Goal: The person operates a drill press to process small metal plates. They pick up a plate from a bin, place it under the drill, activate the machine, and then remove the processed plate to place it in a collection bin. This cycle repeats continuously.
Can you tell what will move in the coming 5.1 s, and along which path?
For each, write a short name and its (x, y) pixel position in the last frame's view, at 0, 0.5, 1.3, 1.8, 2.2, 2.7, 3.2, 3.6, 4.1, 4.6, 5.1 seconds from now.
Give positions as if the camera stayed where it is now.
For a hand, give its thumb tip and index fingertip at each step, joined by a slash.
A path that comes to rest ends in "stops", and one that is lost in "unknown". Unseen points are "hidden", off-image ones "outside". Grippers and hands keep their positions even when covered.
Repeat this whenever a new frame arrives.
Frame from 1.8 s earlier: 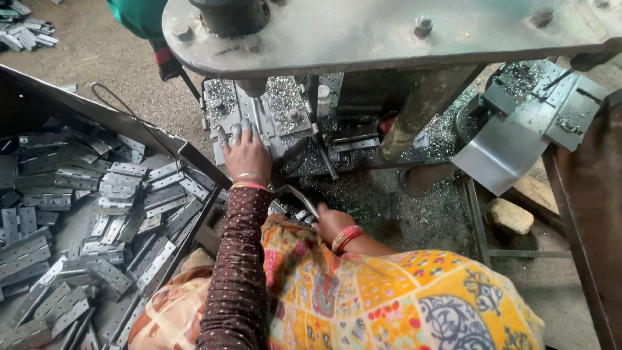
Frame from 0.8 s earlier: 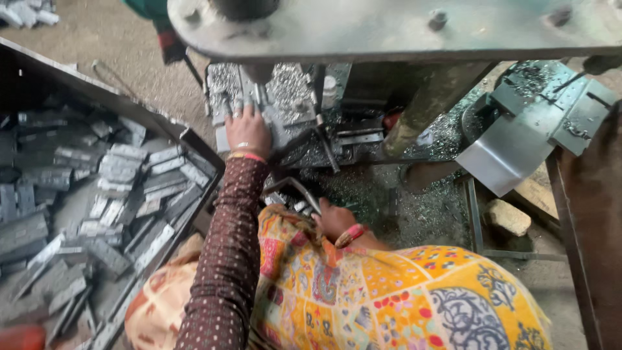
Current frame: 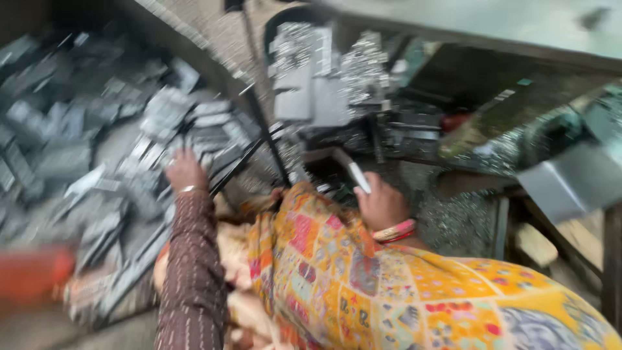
bent metal lever handle: (355, 171) (336, 175) (354, 175) (359, 176) (356, 174) (355, 172) (346, 170) (342, 164) (343, 162) (346, 172) (347, 181)
steel hinge plate: hidden hidden hidden hidden (208, 148) (269, 94) (316, 103) (326, 96) (326, 93) (323, 79) (324, 78)
left hand: (198, 166)/(186, 151) (354, 198)/(344, 198) (259, 168)/(258, 148) (228, 166)/(210, 134) (208, 165)/(214, 149) (270, 118)/(276, 83) (318, 137)/(306, 104) (326, 118)/(318, 108) (331, 125)/(319, 105) (320, 109)/(316, 98) (322, 102)/(318, 89)
right hand: (356, 189)/(365, 176) (337, 201)/(348, 194) (358, 192)/(367, 177) (363, 195)/(372, 179) (360, 192)/(368, 180) (357, 191)/(368, 179) (353, 199)/(364, 180) (359, 182)/(363, 181) (360, 182)/(364, 181) (349, 201)/(361, 194) (351, 203)/(362, 196)

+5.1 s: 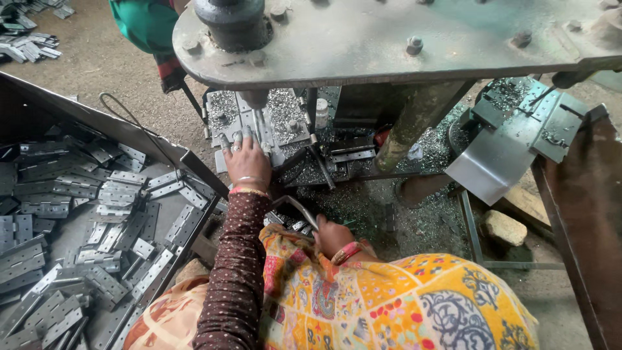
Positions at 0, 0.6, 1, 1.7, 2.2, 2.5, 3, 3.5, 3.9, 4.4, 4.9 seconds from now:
bent metal lever handle: (304, 212) (306, 211) (310, 200) (310, 200) (297, 207) (303, 204) (302, 199) (307, 206) (309, 207) (308, 202) (305, 200)
steel hinge plate: (256, 126) (247, 122) (246, 108) (265, 161) (235, 148) (241, 145) (264, 140) (262, 133) (262, 122) stops
left hand: (260, 148)/(254, 137) (259, 149)/(258, 147) (262, 134)/(259, 130) (277, 191)/(265, 170) (247, 153)/(243, 139) (237, 160)/(222, 138) (268, 159)/(260, 146) (271, 156)/(263, 147) (268, 149)/(261, 133) (267, 148)/(263, 141) (268, 151)/(262, 143)
right hand: (313, 232)/(321, 223) (310, 232)/(321, 221) (317, 223)/(331, 210) (313, 208)/(319, 198) (305, 218)/(306, 208) (308, 219)/(310, 206) (311, 229)/(322, 210) (317, 231)/(327, 222) (316, 228)/(328, 222) (314, 223)/(328, 214) (310, 223)/(324, 210)

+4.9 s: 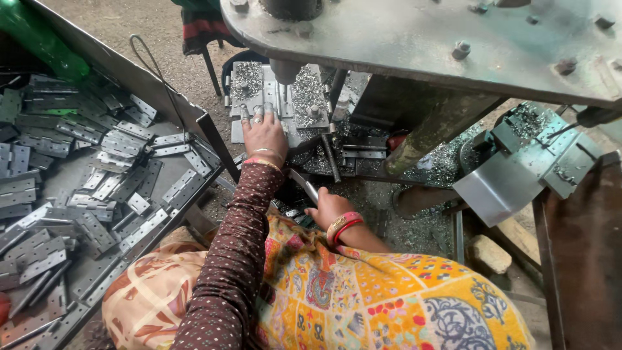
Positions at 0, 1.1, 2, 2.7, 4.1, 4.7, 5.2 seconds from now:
steel hinge plate: (278, 99) (279, 97) (279, 97) (277, 93) (277, 80) stops
steel hinge plate: hidden hidden hidden hidden hidden (127, 222) (196, 180)
left hand: (280, 131)/(275, 122) (278, 128)/(272, 118) (280, 127)/(273, 117) (280, 122)/(272, 110) (149, 236)/(133, 225) (143, 218)/(143, 214) (185, 190)/(174, 174)

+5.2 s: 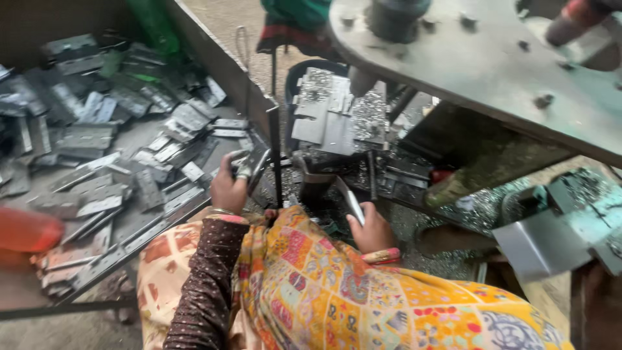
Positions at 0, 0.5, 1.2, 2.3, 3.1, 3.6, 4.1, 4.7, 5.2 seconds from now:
steel hinge plate: (255, 163) (333, 133) (346, 129) (344, 107) (340, 115) (336, 129) (334, 133) (344, 122) (342, 114)
left hand: (243, 169)/(238, 153) (327, 155)/(323, 141) (336, 149)/(334, 137) (341, 140)/(335, 132) (338, 148)/(335, 138) (332, 134)/(328, 126) (326, 154)/(318, 135) (334, 148)/(334, 132) (334, 143)/(332, 136)
right hand: (349, 215)/(361, 207) (347, 221)/(363, 208) (346, 232)/(359, 226) (342, 233)/(357, 229) (353, 207)/(366, 193) (359, 201)/(367, 189) (355, 205)/(361, 195) (345, 231)/(355, 225) (344, 233)/(356, 225)

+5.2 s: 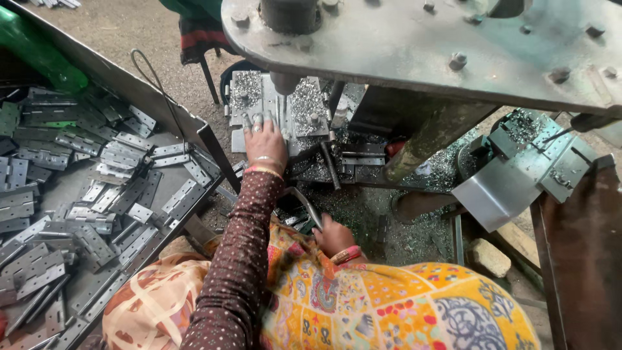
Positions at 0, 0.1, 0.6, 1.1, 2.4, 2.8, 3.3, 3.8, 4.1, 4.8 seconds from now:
bent metal lever handle: (307, 204) (307, 203) (305, 206) (308, 203) (306, 200) (307, 202) (308, 199) (302, 192) (306, 202) (307, 198)
steel hinge plate: hidden hidden hidden hidden (63, 255) (152, 195) (265, 139) (278, 123) (280, 123) (278, 114)
left hand: (277, 142)/(273, 135) (276, 144)/(273, 133) (276, 139)/(271, 130) (279, 131)/(272, 122) (67, 238)/(79, 245) (150, 208)/(128, 201) (269, 156)/(255, 136) (280, 143)/(273, 135) (279, 148)/(273, 134) (281, 142)/(276, 130)

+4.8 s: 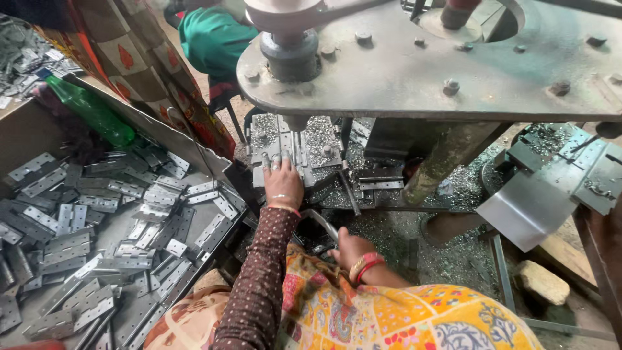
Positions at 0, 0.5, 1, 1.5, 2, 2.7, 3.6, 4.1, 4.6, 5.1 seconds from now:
bent metal lever handle: (326, 225) (328, 229) (331, 232) (325, 221) (328, 222) (328, 221) (333, 240) (333, 239) (332, 227) (330, 223)
steel hinge plate: (292, 148) (291, 139) (293, 138) (302, 176) (287, 150) (304, 170) (297, 163) (296, 155) (298, 143) (295, 140)
left hand: (295, 173)/(291, 162) (297, 168)/(292, 162) (294, 160)/(292, 156) (301, 199)/(297, 183) (291, 166)/(286, 164) (306, 189)/(300, 173) (297, 186)/(293, 175) (301, 176)/(293, 167) (300, 170)/(294, 159) (297, 168)/(294, 158)
right hand: (332, 251)/(345, 241) (334, 256)/(346, 247) (339, 258)/(349, 253) (329, 237)/(337, 225) (335, 239)/(338, 227) (335, 242)/(338, 225) (340, 260)/(348, 250) (342, 259)/(349, 254) (339, 251)/(350, 246) (335, 248)/(349, 242)

